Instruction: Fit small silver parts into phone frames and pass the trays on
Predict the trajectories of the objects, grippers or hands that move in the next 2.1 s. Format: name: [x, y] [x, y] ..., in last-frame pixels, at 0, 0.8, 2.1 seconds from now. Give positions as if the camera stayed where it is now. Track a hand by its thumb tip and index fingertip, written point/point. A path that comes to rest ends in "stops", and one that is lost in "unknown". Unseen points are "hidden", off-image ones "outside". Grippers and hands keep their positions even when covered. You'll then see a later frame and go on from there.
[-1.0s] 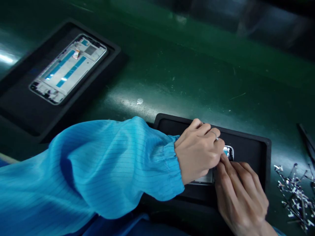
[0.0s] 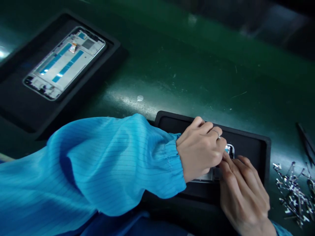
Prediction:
left hand: [217, 145]/[214, 149] [220, 143]/[211, 149] [205, 141]/[205, 141]
right hand: [226, 174]/[217, 163] [229, 172]/[219, 160] [213, 173]/[205, 159]

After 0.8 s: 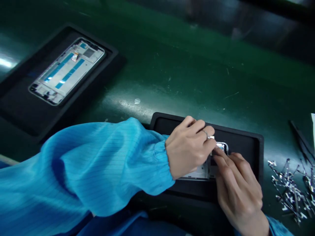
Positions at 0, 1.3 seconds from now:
left hand: [212, 141]/[206, 147] [200, 140]/[199, 140]
right hand: [223, 169]/[213, 158] [207, 171]/[200, 157]

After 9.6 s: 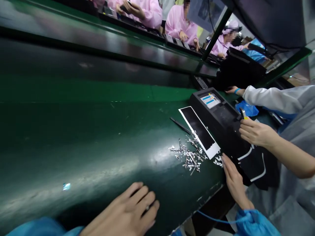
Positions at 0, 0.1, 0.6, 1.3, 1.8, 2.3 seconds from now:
bunch of white scraps: [219, 160] [219, 161] [229, 166] hidden hidden hidden
left hand: [161, 205]/[169, 199] [179, 194]/[184, 186] [204, 169]/[207, 160] [202, 168]/[207, 159] [203, 168]/[207, 158] [208, 170]/[210, 159]
right hand: [226, 166]/[222, 156] [225, 171]/[222, 160] [226, 176]/[222, 174] [235, 181]/[231, 173] [222, 175]/[223, 164] [225, 175]/[226, 164]

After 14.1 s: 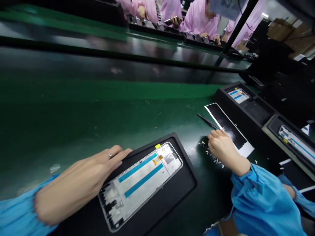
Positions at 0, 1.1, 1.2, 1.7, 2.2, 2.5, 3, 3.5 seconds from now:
silver phone frame with blue strips: hidden [148, 188] [147, 188] [150, 182] stops
small silver part: hidden [213, 138] [209, 143] [174, 160] [173, 163] [177, 162] [171, 158] [173, 160]
right hand: [207, 141]/[212, 143] [217, 142]/[216, 142] [213, 144]/[212, 145] [177, 158]/[176, 161] [178, 157]/[176, 155] [179, 157]/[177, 159] [176, 158]/[172, 161] [178, 159]/[176, 169]

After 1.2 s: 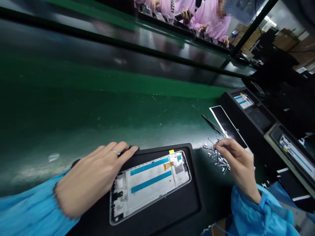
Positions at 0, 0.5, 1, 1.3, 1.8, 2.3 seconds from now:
black foam tray: [140, 193] [148, 190] stops
silver phone frame with blue strips: [149, 185] [156, 180] stops
small silver part: [215, 146] [181, 160] [180, 163] [184, 162] [178, 157] [181, 160]
left hand: [116, 160]/[135, 150] [183, 162]/[182, 166] [182, 164]/[180, 176] [186, 168]/[182, 177] [181, 154]/[177, 161] [176, 160]/[179, 163]
right hand: [220, 148]/[217, 148] [184, 159]/[183, 161] [186, 157]/[184, 155] [186, 158]/[185, 159] [184, 158]/[179, 161] [186, 160]/[183, 169]

